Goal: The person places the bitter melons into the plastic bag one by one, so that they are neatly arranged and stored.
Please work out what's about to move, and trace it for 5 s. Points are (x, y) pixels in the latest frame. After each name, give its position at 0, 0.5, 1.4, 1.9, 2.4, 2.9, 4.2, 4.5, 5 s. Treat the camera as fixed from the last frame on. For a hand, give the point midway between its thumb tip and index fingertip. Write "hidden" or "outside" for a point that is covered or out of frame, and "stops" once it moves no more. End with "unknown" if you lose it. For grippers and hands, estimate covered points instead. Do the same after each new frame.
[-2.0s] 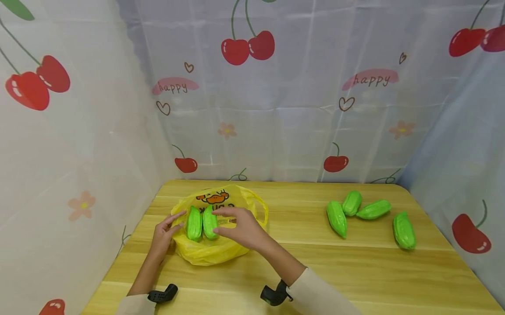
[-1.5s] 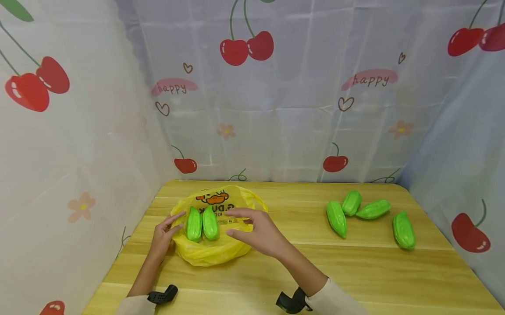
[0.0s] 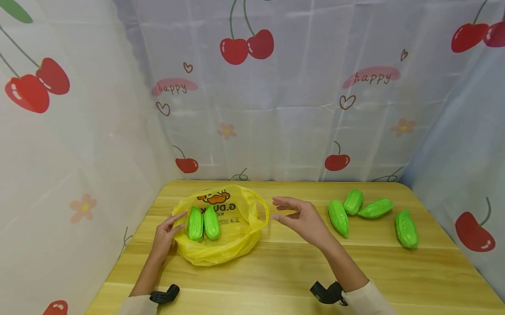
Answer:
green bitter melon: (339, 218) (339, 218) (339, 218) (339, 218) (339, 218) (339, 218) (337, 216) (336, 213) (328, 208)
right hand: (274, 208) (291, 198) (322, 189) (337, 191) (346, 198) (347, 207) (343, 212) (342, 209) (334, 205)

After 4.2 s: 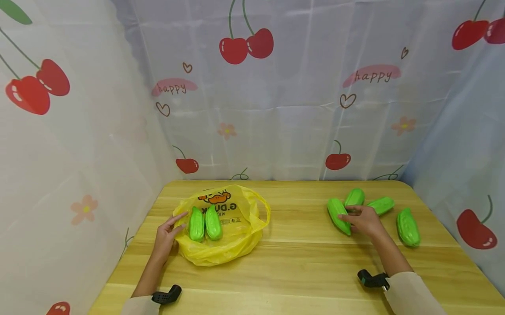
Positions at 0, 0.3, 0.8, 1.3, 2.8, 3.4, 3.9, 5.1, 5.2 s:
green bitter melon: (339, 215) (337, 212) (330, 208) (321, 209) (287, 220) (264, 224) (245, 224) (232, 221) (230, 220)
right hand: (344, 211) (343, 208) (335, 204) (327, 205) (292, 217) (268, 222) (249, 221) (233, 218) (232, 217)

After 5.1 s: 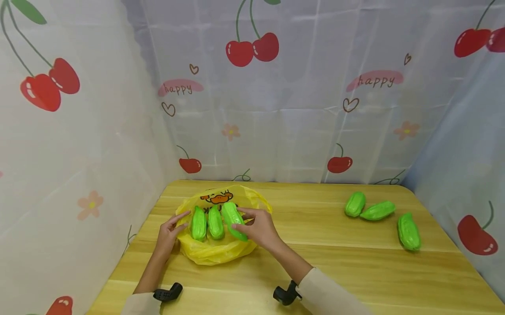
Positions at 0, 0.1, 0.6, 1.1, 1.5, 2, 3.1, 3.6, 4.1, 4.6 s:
right hand: (235, 217) (234, 217) (231, 212) (229, 210) (230, 209) (230, 211) (231, 216) stops

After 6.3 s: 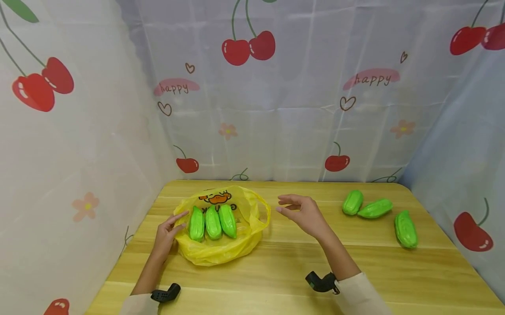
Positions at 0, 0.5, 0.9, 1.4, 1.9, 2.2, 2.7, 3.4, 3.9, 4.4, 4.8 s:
right hand: (279, 204) (297, 194) (310, 189) (330, 185) (344, 185) (350, 188) (356, 193) (354, 199) stops

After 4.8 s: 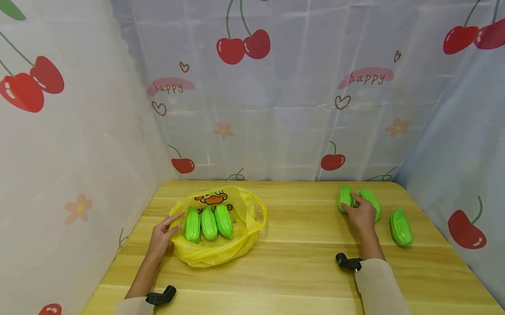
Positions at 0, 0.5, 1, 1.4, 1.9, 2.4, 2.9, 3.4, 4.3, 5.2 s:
green bitter melon: (346, 199) (343, 194) (341, 187) (330, 183) (318, 186) (302, 192) (284, 199) (262, 206) (236, 214) (233, 212)
right hand: (349, 198) (348, 194) (344, 188) (334, 184) (322, 189) (308, 196) (289, 204) (267, 211) (239, 217) (235, 213)

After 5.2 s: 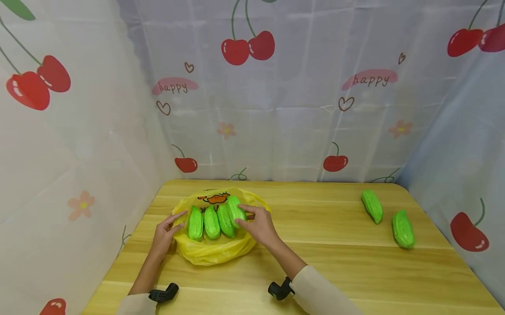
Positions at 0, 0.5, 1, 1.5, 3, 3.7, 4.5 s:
right hand: (238, 213) (241, 214) (241, 215) (242, 217) (243, 218) (246, 214) (266, 211)

